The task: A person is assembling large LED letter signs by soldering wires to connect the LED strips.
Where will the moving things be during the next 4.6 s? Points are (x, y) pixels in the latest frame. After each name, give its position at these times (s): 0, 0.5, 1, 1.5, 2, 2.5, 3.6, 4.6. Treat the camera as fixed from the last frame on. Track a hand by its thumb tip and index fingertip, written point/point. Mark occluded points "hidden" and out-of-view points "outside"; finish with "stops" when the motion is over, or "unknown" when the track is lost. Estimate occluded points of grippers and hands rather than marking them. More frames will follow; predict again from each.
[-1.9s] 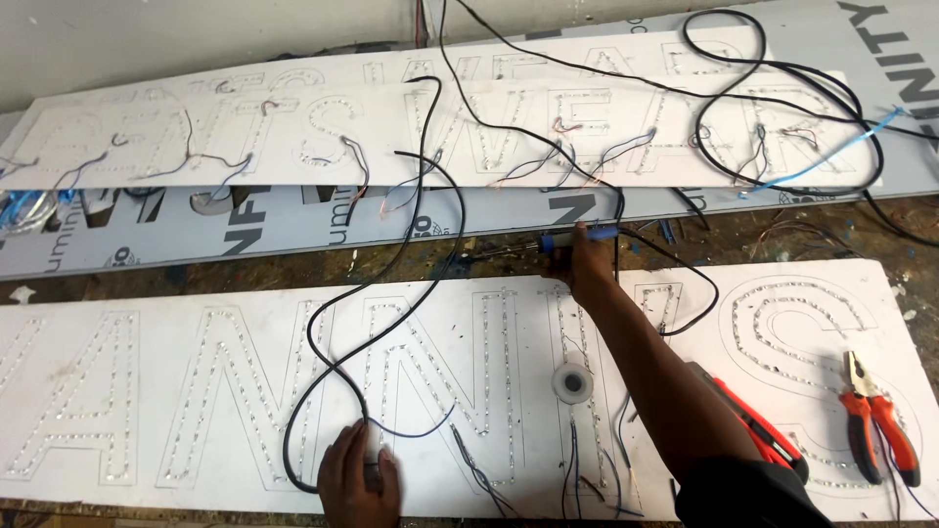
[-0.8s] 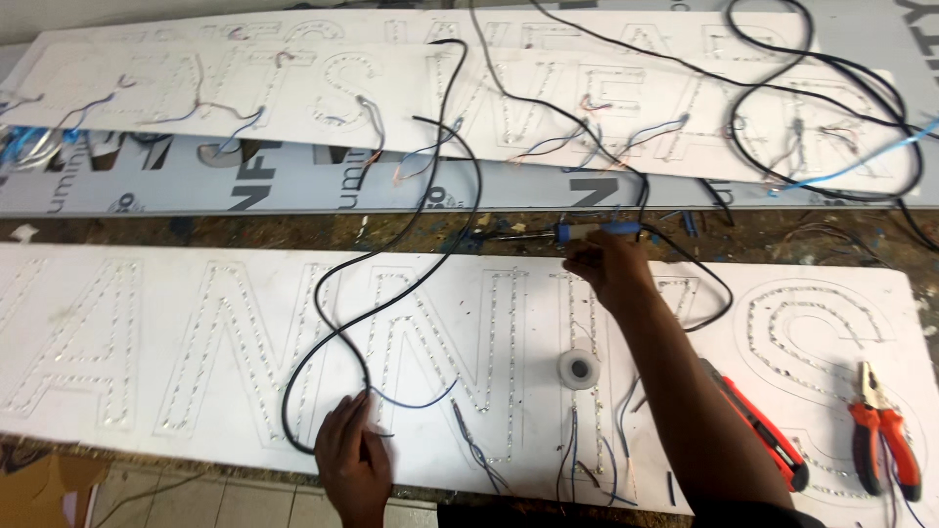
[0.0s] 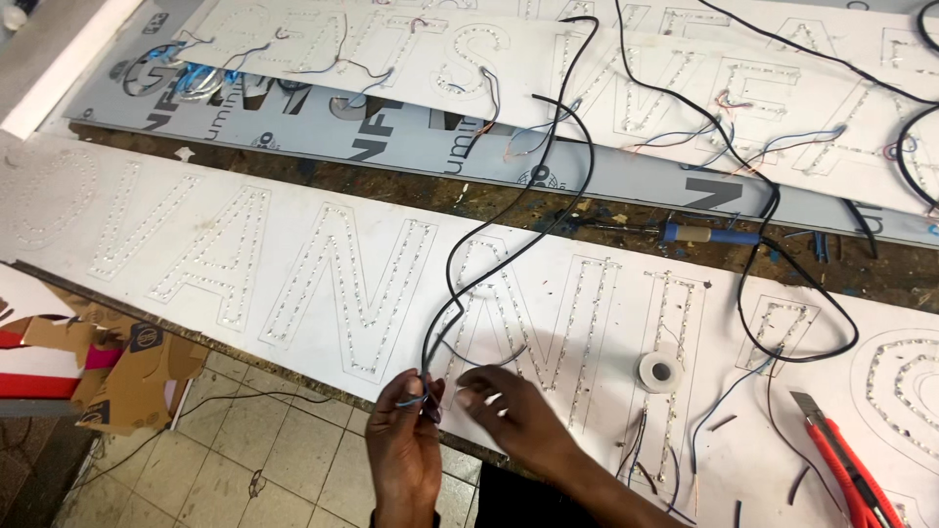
looped black cable: (456, 298) (474, 312) (500, 299) (516, 303) (519, 291) (517, 290) (527, 303) (530, 289)
left hand: (418, 388)/(413, 375) (440, 411)/(442, 392) (462, 388)/(493, 379) (386, 344)/(417, 368) (412, 370)/(443, 390) (448, 384)/(438, 358) (507, 457)/(494, 394) (501, 454)/(491, 393)
right hand: (469, 388)/(464, 381) (460, 427)/(462, 443) (481, 395)/(508, 430) (447, 411)/(469, 445) (461, 419)/(467, 440) (539, 419)/(538, 424) outside outside

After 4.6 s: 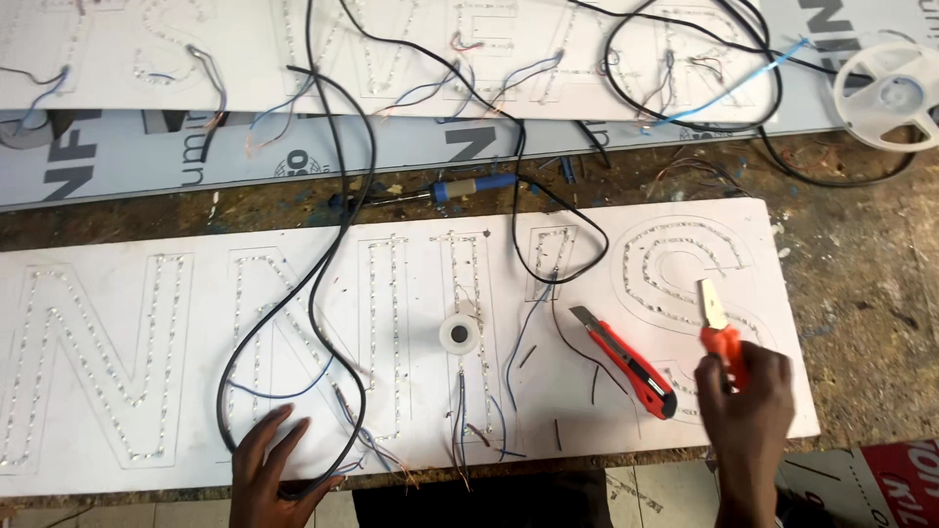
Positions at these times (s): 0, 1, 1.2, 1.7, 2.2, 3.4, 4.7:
orange-handled pliers: (720, 337) (532, 397) (396, 439) (119, 404) hidden (192, 368) (192, 368)
red utility knife: (628, 364) (550, 426) (427, 452) (78, 417) (200, 347) (103, 384) (103, 384)
left hand: (339, 475)/(304, 422) (353, 503)/(349, 425) (395, 474)/(413, 400) (132, 412)/(110, 393) (213, 359)/(168, 353) (222, 435)/(214, 420) (456, 464)/(463, 452)
right hand: (708, 362)/(729, 350) (540, 412)/(554, 421) (417, 467)/(425, 420) (435, 457)/(438, 402) (460, 443)/(461, 404) (542, 371)/(539, 361) (597, 393)/(600, 387)

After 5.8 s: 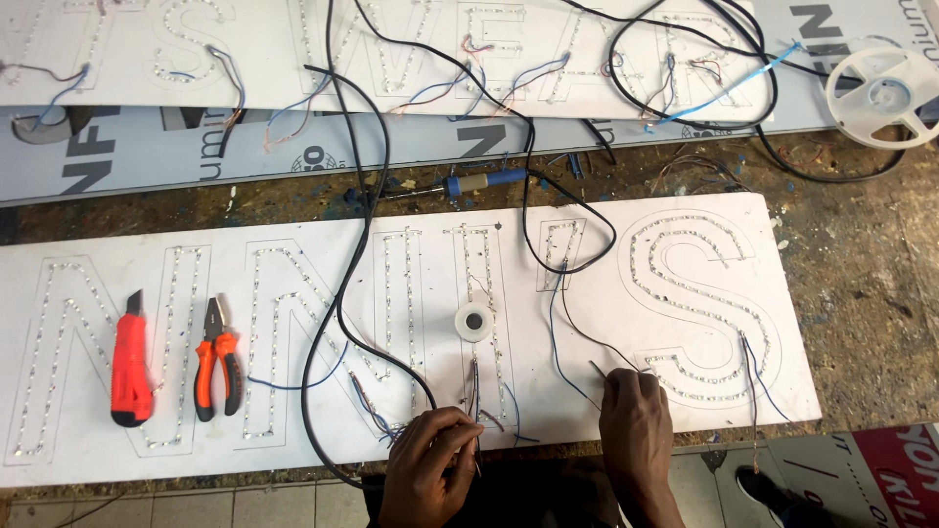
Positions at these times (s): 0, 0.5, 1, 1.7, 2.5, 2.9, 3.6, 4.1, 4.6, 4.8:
left hand: (470, 438)/(478, 428) (471, 442)/(476, 433) (466, 395)/(473, 406) (481, 429)/(485, 422) (486, 429)/(492, 418) (450, 416)/(453, 384) (476, 423)/(481, 403) (469, 427)/(468, 407) (456, 413)/(452, 402) (455, 410)/(456, 398)
right hand: (608, 385)/(610, 384) (612, 387)/(615, 389) (589, 351)/(588, 346) (655, 359)/(647, 340) (619, 381)/(619, 382) (653, 380)/(653, 398) (530, 352)/(508, 339) (572, 386)/(562, 397) (494, 416)/(502, 411) (493, 413)/(501, 419)

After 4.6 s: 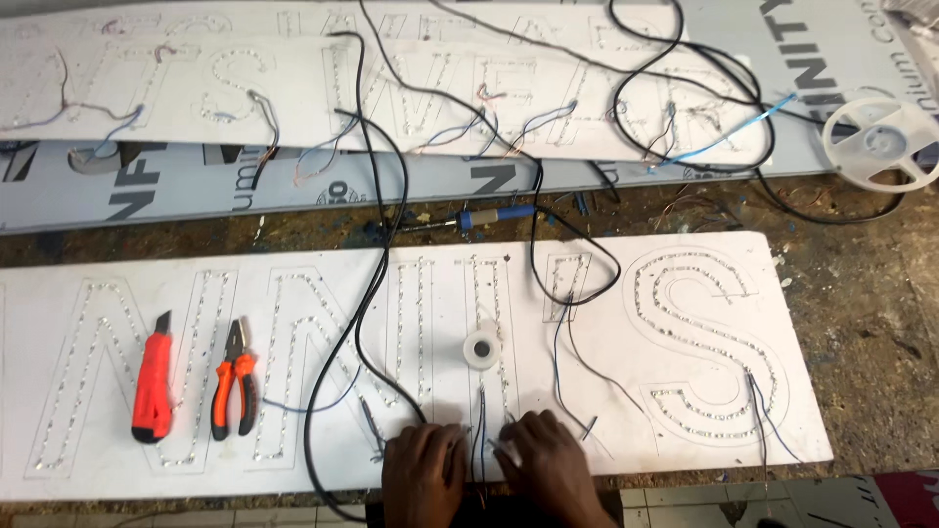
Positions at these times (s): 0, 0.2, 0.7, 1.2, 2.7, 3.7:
left hand: (462, 441)/(459, 430) (461, 438)/(462, 425) (489, 455)/(489, 446) (476, 452)/(479, 441) (517, 486)/(511, 435) (497, 479)/(477, 417)
right hand: (500, 447)/(508, 441) (498, 444)/(507, 450) (567, 463)/(571, 457) (583, 474)/(582, 458) (772, 413)/(794, 407) (834, 350)/(811, 407)

